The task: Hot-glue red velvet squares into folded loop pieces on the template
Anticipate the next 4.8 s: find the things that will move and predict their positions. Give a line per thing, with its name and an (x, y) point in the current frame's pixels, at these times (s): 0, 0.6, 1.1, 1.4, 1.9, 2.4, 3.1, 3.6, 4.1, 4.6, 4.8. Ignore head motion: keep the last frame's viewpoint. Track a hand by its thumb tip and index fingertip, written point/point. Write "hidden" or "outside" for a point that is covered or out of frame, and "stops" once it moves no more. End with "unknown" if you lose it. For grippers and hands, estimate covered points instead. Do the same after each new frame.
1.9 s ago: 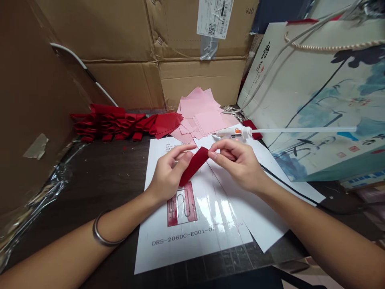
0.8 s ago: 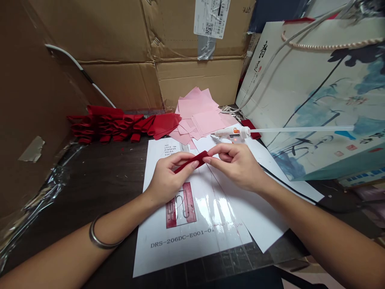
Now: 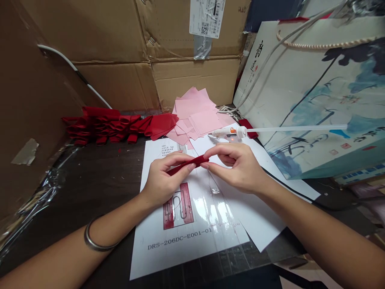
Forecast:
red velvet strip: (191, 164) (190, 163) (191, 155) (194, 149) (195, 148) (201, 145) (198, 147) (197, 149) (189, 152) (191, 151) (193, 153)
left hand: (195, 165)/(197, 161) (194, 164)/(196, 161) (195, 163)/(191, 154) (188, 154)/(191, 157) (187, 152)/(190, 153) (169, 144)/(174, 153) (184, 155)/(181, 144) (185, 152)/(185, 149) (180, 149)/(175, 143) (186, 156)/(181, 152) (187, 158)/(183, 153)
right hand: (201, 164)/(201, 163) (204, 164)/(205, 165) (205, 151)/(209, 156) (208, 146)/(216, 153) (205, 144)/(219, 155) (211, 140)/(225, 152) (208, 147)/(209, 144) (207, 147)/(210, 149) (229, 153)/(238, 153) (225, 141)/(230, 146) (230, 139)/(233, 147)

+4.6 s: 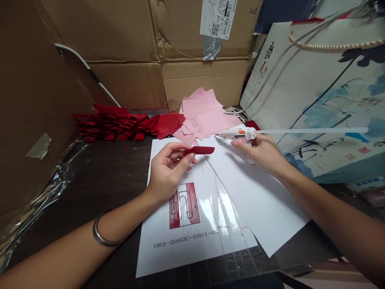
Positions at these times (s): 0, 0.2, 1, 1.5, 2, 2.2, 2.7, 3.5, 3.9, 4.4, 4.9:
white hot glue gun: (238, 133) (241, 133) (251, 150) (248, 154) (248, 155) (250, 153) (247, 160) (243, 159) (245, 159) (245, 158) (241, 159)
left hand: (195, 155)/(190, 150) (196, 157)/(192, 151) (192, 152)/(180, 148) (190, 148)/(181, 148) (194, 153)/(187, 147) (197, 158)/(189, 146) (191, 155)/(189, 149) (197, 161)/(193, 148) (196, 158)/(193, 149) (197, 159)/(195, 149) (201, 164)/(200, 151)
right hand: (233, 142)/(238, 147) (238, 140)/(240, 148) (244, 161)/(242, 159) (242, 166)/(239, 164) (241, 167)/(239, 163) (243, 165)/(241, 161) (242, 171)/(236, 161) (238, 171)/(234, 162) (240, 170)/(236, 161) (238, 170)/(235, 159) (236, 171)/(231, 160)

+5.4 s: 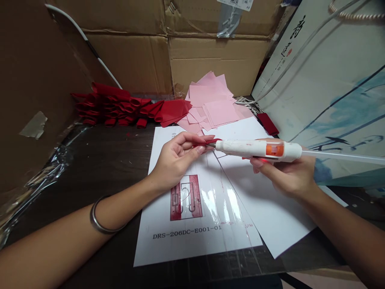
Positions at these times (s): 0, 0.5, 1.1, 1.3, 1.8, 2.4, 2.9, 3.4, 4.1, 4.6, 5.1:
red velvet strip: (206, 142) (209, 148) (208, 149) (207, 148) (202, 149) (207, 150) (214, 143) (230, 129) (221, 144) (221, 148) (214, 142)
white hot glue gun: (257, 149) (260, 147) (260, 147) (260, 147) (261, 126) (248, 128) (254, 127) stops
left hand: (209, 147)/(206, 144) (208, 147)/(210, 142) (206, 144)/(207, 143) (204, 143)/(205, 141) (196, 135)/(196, 138) (198, 140)/(197, 137) (200, 140)/(196, 135) (201, 146)/(201, 148) (216, 164)/(215, 163) (214, 164)/(216, 161) (199, 143)/(198, 146)
right hand: (249, 162)/(249, 155) (251, 162)/(251, 157) (249, 161)/(250, 156) (250, 161)/(251, 154) (251, 138)/(255, 150) (243, 136)/(247, 146) (244, 155)/(252, 134) (233, 130)/(240, 134) (223, 141)/(221, 140) (231, 137)/(227, 143) (232, 137)/(231, 145)

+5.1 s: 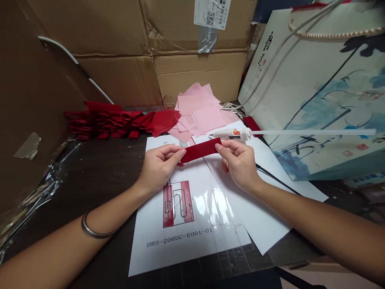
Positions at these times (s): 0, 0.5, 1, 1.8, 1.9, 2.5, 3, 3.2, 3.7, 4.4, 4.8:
red velvet strip: (200, 150) (196, 149) (187, 161) stops
white hot glue gun: (235, 134) (235, 134) (235, 134) (232, 134) (232, 132) (221, 149) (218, 151) (218, 150) (217, 148) (217, 148) (224, 144)
left hand: (186, 152)/(186, 155) (181, 146)/(183, 145) (190, 166)/(193, 152) (192, 167)/(195, 156) (191, 165)/(195, 158) (188, 158)/(194, 155) (187, 161)/(193, 159) (187, 161)/(193, 159) (187, 160)/(193, 158) stops
right hand: (216, 145)/(215, 151) (211, 146)/(212, 153) (212, 155)/(218, 151) (230, 145)/(245, 154) (232, 141)/(240, 150) (222, 155)/(228, 164) (219, 161)/(229, 165) (219, 159)/(229, 164) (218, 157)/(225, 160) (217, 157)/(230, 163) (224, 152)/(227, 158)

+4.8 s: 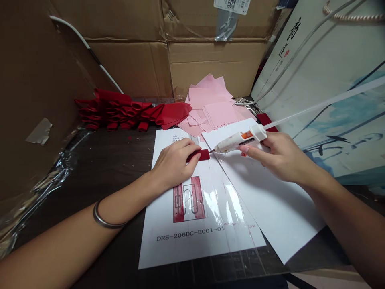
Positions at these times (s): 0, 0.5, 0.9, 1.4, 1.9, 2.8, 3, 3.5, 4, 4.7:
red velvet strip: (200, 155) (198, 155) (197, 149) (211, 151) (233, 187) (230, 181) (228, 180) (228, 178) (226, 172) (223, 172)
white hot glue gun: (241, 138) (246, 127) stops
left hand: (198, 154)/(201, 152) (201, 160)/(203, 152) (201, 153)/(200, 146) (207, 157)/(217, 144) (220, 192)/(240, 178) (220, 181)/(237, 181) (215, 176)/(232, 180) (216, 175)/(230, 179) (219, 172)/(234, 174) (218, 172)/(232, 174)
right hand: (241, 146)/(243, 154) (243, 136)/(252, 149) (239, 136)/(242, 144) (236, 172)/(239, 159) (240, 185)/(235, 185) (240, 178)/(237, 181) (237, 179)/(236, 181) (238, 177)/(233, 180) (234, 174)/(233, 176) (237, 174)/(232, 177)

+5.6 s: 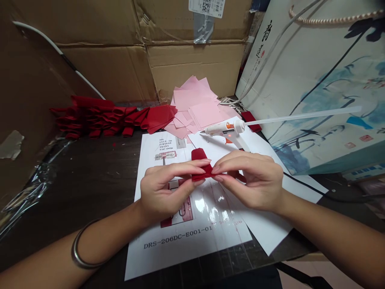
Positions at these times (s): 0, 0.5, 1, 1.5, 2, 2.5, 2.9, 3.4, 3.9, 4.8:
red velvet strip: (202, 166) (205, 165) (212, 184) (208, 185) (202, 180) (206, 171) (204, 170) (204, 169) (203, 171) (202, 178)
left hand: (200, 178)/(207, 175) (197, 171)/(204, 170) (186, 158)/(196, 164) (185, 160)/(196, 162) (197, 168)/(204, 164) (200, 176)/(203, 175) (200, 175)/(203, 176) (199, 176)/(204, 177) (198, 178)/(202, 178) (192, 172)/(198, 175)
right hand: (216, 175)/(213, 179) (215, 171)/(213, 169) (216, 158)/(221, 162) (213, 158)/(216, 162) (210, 169)/(207, 167) (215, 175)/(210, 176) (216, 175)/(210, 176) (217, 179)/(209, 180) (217, 177)/(210, 183) (216, 175)/(213, 174)

